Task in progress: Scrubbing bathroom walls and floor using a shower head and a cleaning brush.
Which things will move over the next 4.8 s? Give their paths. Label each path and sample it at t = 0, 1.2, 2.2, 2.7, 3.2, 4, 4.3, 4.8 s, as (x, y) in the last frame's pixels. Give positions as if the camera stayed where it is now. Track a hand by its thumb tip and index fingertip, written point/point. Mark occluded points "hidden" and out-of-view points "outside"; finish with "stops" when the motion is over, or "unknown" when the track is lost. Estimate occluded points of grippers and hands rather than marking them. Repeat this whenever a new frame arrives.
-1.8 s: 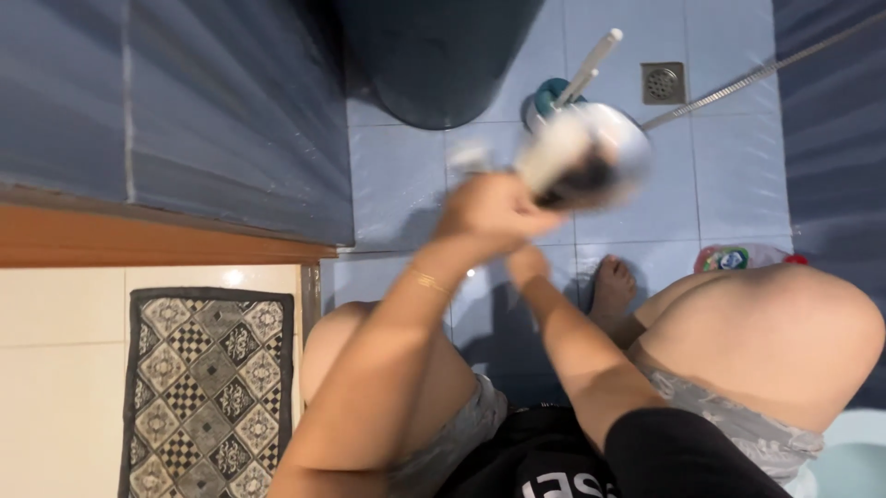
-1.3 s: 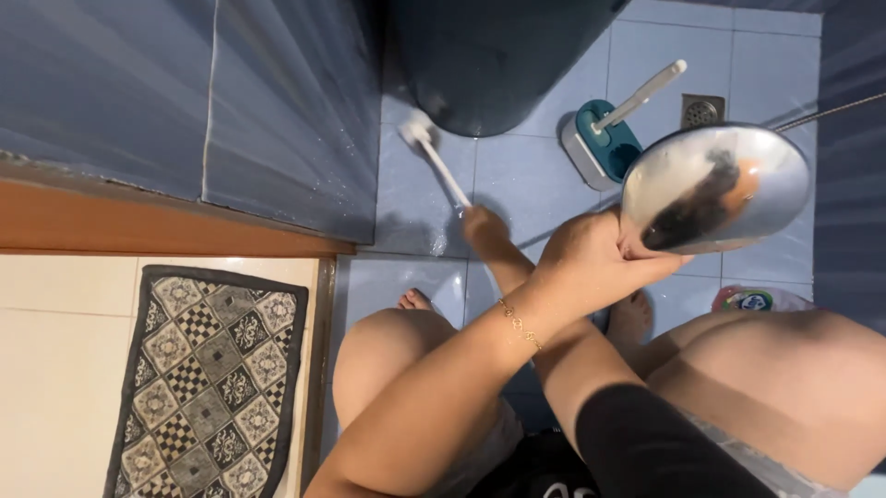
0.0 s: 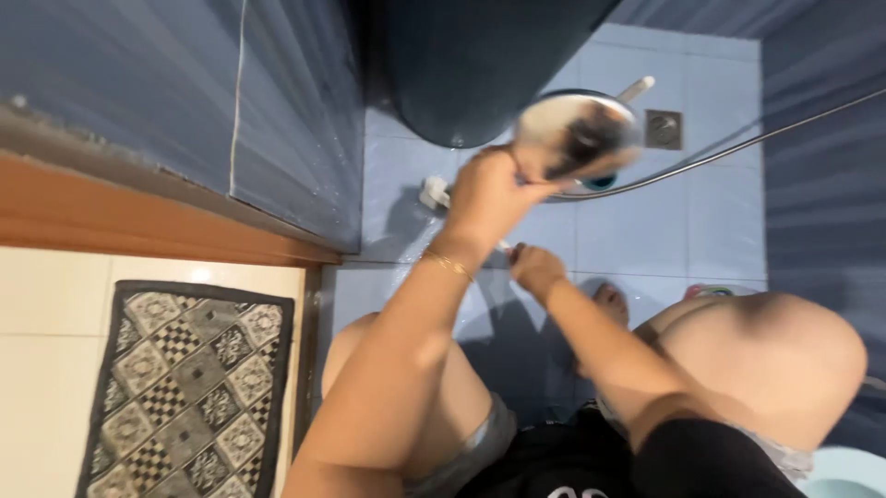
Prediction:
chrome shower head with hose: (573, 138) (607, 243) (586, 295) (554, 339) (502, 385) (314, 369) (315, 367) (423, 366)
white long-handled scrub brush: (443, 198) (413, 174) (391, 218) (397, 232) (374, 229) (382, 271) (385, 262) (370, 247)
left hand: (566, 188)/(533, 180) (546, 270)/(540, 245) (536, 304)/(523, 306) (509, 370)/(496, 347) (480, 403)/(456, 365) (365, 361)/(353, 365) (368, 351)/(357, 355) (462, 383)/(459, 388)
right hand: (508, 250)/(519, 256) (456, 227)/(455, 219) (414, 261)/(410, 277) (417, 264)/(412, 257) (410, 300)/(398, 310) (427, 320)/(423, 323) (433, 307)/(429, 313) (410, 300)/(406, 308)

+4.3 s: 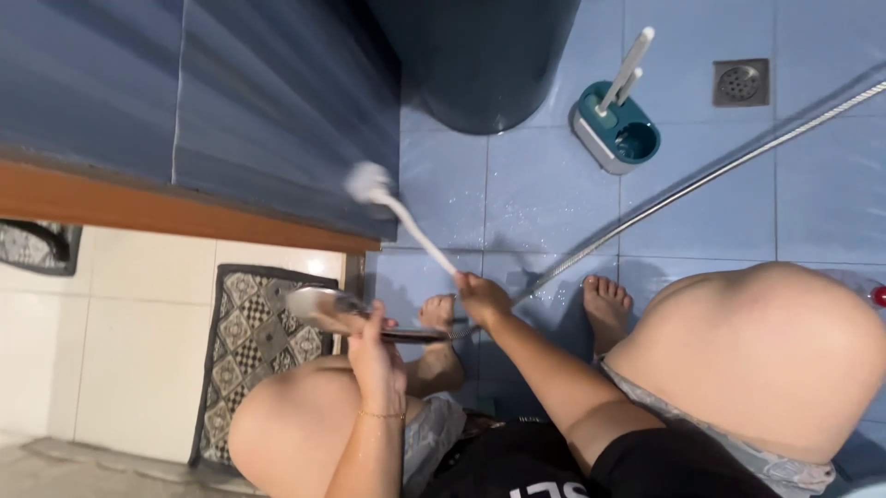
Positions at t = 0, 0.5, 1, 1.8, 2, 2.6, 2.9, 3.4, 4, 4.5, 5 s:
chrome shower head with hose: (328, 311) (416, 314) (428, 314) (386, 318) (343, 305) (368, 275) (368, 271) (368, 264) (397, 264) (414, 267) (426, 277)
white long-handled scrub brush: (413, 230) (398, 216) (421, 243) (349, 120) (417, 185) (409, 144) (392, 98) (317, 102) (333, 180) (331, 155) (308, 193)
left hand: (375, 301)/(367, 305) (453, 333)/(451, 337) (468, 333)/(458, 321) (441, 320)/(427, 316) (400, 312)/(386, 305) (408, 290)/(399, 285) (411, 280)/(398, 274) (406, 272)/(398, 268) (411, 290)/(408, 284) (427, 293)/(416, 300) (435, 307)/(428, 295)
right hand: (457, 271)/(458, 279) (435, 264)/(436, 274) (445, 278)/(443, 287) (406, 195)/(403, 212) (434, 218)/(432, 241) (423, 189)/(425, 193) (411, 154)/(410, 165) (360, 177)/(356, 186) (386, 231)/(390, 248) (372, 205)/(368, 219) (372, 236)/(371, 228)

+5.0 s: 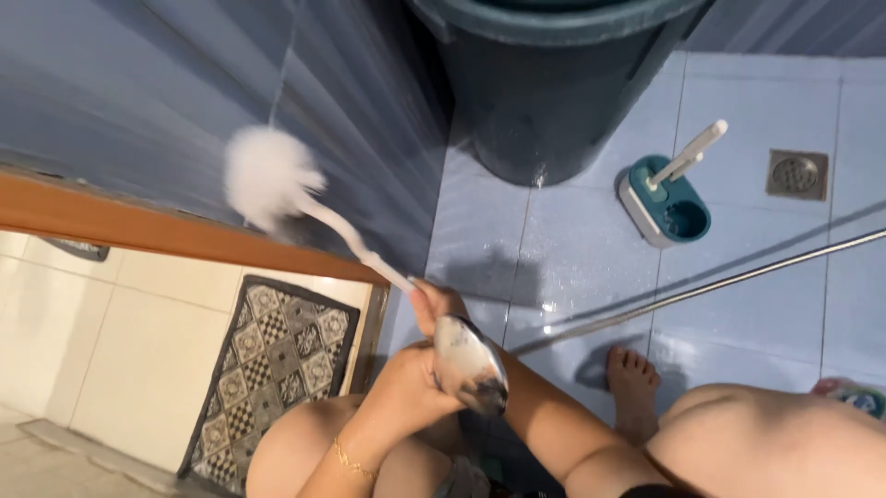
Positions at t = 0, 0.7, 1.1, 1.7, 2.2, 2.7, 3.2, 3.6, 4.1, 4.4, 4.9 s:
chrome shower head with hose: (469, 365) (485, 365) (487, 370) (449, 377) (464, 381) (532, 373) (550, 361) (533, 369) (532, 340) (536, 336) (547, 323)
white long-handled scrub brush: (354, 243) (455, 262) (405, 163) (385, 117) (433, 162) (473, 255) (479, 272) (490, 236) (509, 172) (532, 216) (533, 227)
left hand: (476, 401)/(468, 383) (485, 397)/(461, 381) (484, 399)/(465, 376) (464, 393)/(465, 376) (467, 379)/(473, 372) (493, 389)/(486, 371) (501, 381)/(498, 378) (491, 366)/(481, 360) (493, 352)/(477, 353) (495, 345)/(482, 348) (511, 349)/(500, 349)
right hand: (410, 295)/(409, 285) (443, 274)/(444, 288) (433, 242)/(423, 261) (422, 208)/(414, 219) (449, 232)/(442, 254) (500, 273)/(497, 284) (495, 288)/(495, 289) (509, 284)/(509, 279) (542, 205)/(549, 212) (558, 254)/(573, 263) (555, 257)/(565, 268)

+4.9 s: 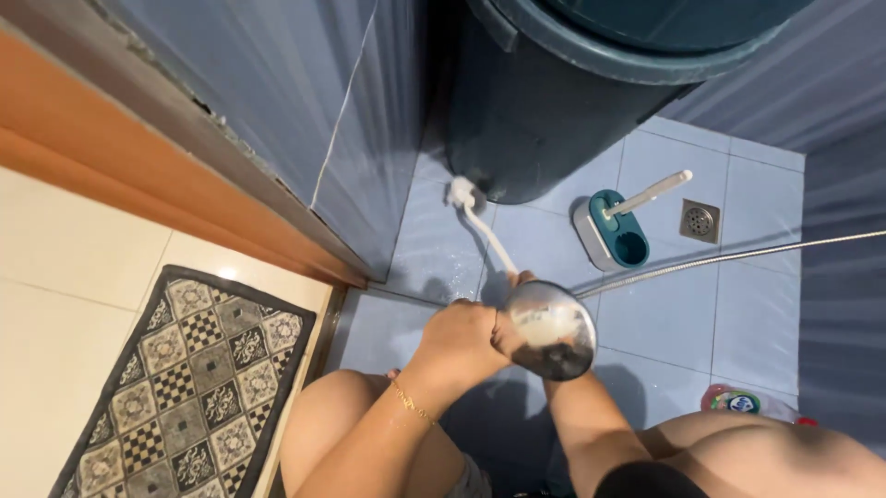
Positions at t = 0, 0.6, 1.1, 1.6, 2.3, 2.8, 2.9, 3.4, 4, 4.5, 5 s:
chrome shower head with hose: (545, 331) (569, 350) (568, 352) (565, 356) (564, 349) (553, 334) (550, 336) (551, 342) (551, 337) (557, 332) (573, 329)
white long-handled scrub brush: (493, 241) (520, 211) (542, 223) (548, 229) (472, 126) (453, 115) (455, 123) (520, 151) (532, 160) (568, 178) (581, 168)
left hand: (510, 355)/(499, 355) (529, 357)/(519, 357) (537, 355)/(525, 356) (542, 354)/(516, 358) (533, 351)/(510, 356) (520, 347)/(505, 349) (518, 348)/(504, 350) (516, 357)/(503, 353) (532, 365)/(512, 345) (530, 365)/(514, 346) (533, 367)/(528, 352)
right hand: (512, 270)/(519, 281) (560, 263)/(569, 278) (579, 272)/(592, 280) (588, 276)/(600, 286) (497, 196)/(504, 208) (463, 184)/(456, 204) (466, 196)/(466, 212) (550, 223)/(558, 241) (576, 228)/(584, 243) (597, 238)/(606, 255) (611, 227)/(623, 244)

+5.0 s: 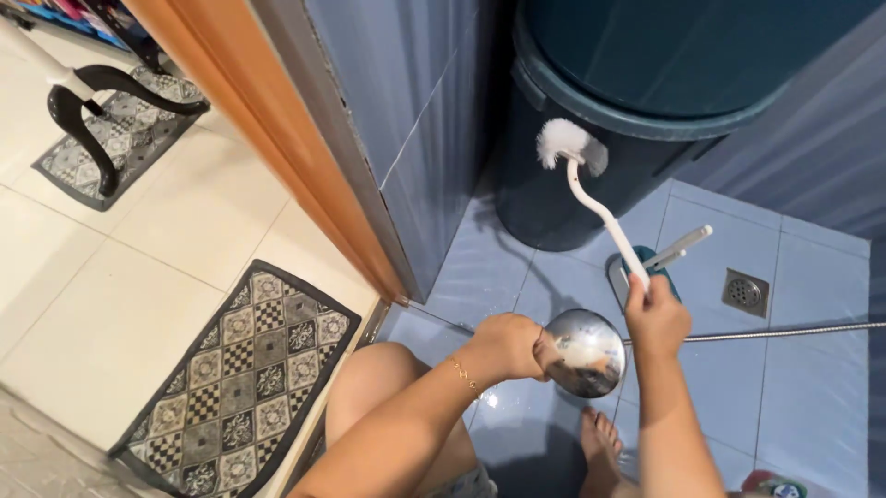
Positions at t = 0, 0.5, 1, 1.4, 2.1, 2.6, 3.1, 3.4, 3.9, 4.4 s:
chrome shower head with hose: (581, 353) (559, 356) (542, 362) (525, 370) (483, 341) (477, 338) (485, 337) stops
white long-handled scrub brush: (609, 221) (638, 253) (527, 285) (596, 245) (544, 292) (537, 286) (551, 284) (596, 239) (621, 217) (640, 205)
left hand: (541, 382)/(538, 368) (525, 386)/(519, 374) (514, 387)/(508, 368) (505, 395)/(499, 379) (475, 369)/(476, 356) (471, 366)/(466, 357) (470, 366)/(466, 355) (483, 366)/(480, 354) (475, 366)/(474, 354) (483, 365)/(482, 353)
right hand: (634, 276)/(646, 295) (650, 307)/(657, 328) (578, 348)/(564, 356) (557, 300)/(525, 306) (529, 318)/(506, 327) (510, 331)/(494, 338) (522, 320)/(503, 331) (554, 289)/(535, 299) (582, 266)/(556, 274) (602, 257)/(575, 269)

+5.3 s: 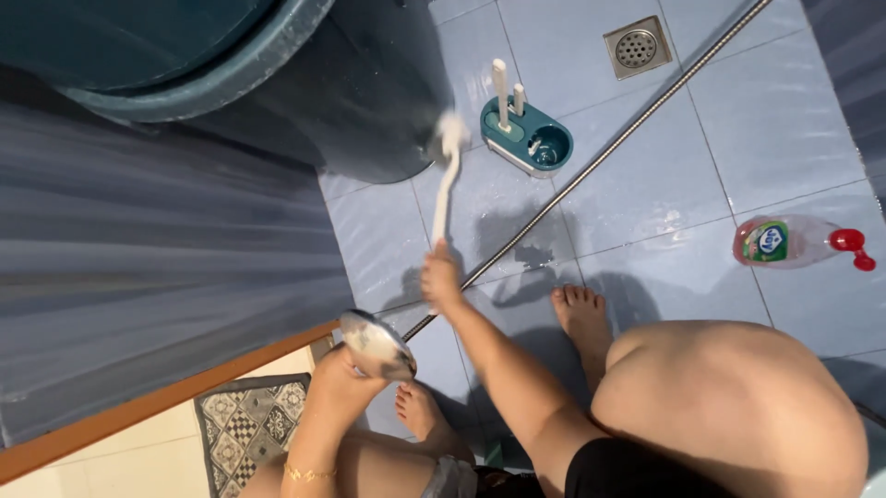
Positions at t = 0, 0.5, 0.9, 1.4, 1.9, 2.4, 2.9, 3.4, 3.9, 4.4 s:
chrome shower head with hose: (378, 347) (373, 350) (355, 359) (365, 346) (379, 346) (371, 344) (304, 321) (278, 334) (286, 329) (297, 303)
white long-handled scrub brush: (443, 195) (407, 234) (418, 228) (435, 144) (402, 157) (274, 171) (235, 166) (142, 159) (196, 172) (240, 174)
left hand: (383, 375)/(379, 363) (385, 381)/(377, 365) (375, 388)/(370, 374) (378, 378)/(372, 361) (384, 383)/(374, 370) (385, 384)/(368, 374) (362, 342)/(348, 351) (335, 350)/(329, 366) (341, 348)/(330, 364) (356, 331)/(346, 352)
right hand: (441, 238)/(432, 266) (404, 281)/(395, 300) (417, 272)/(404, 298) (432, 222)/(421, 242) (467, 209)/(482, 215) (375, 227)/(401, 224) (348, 212)/(389, 214) (246, 193)/(295, 183) (297, 211)/(337, 198) (352, 232)/(379, 221)

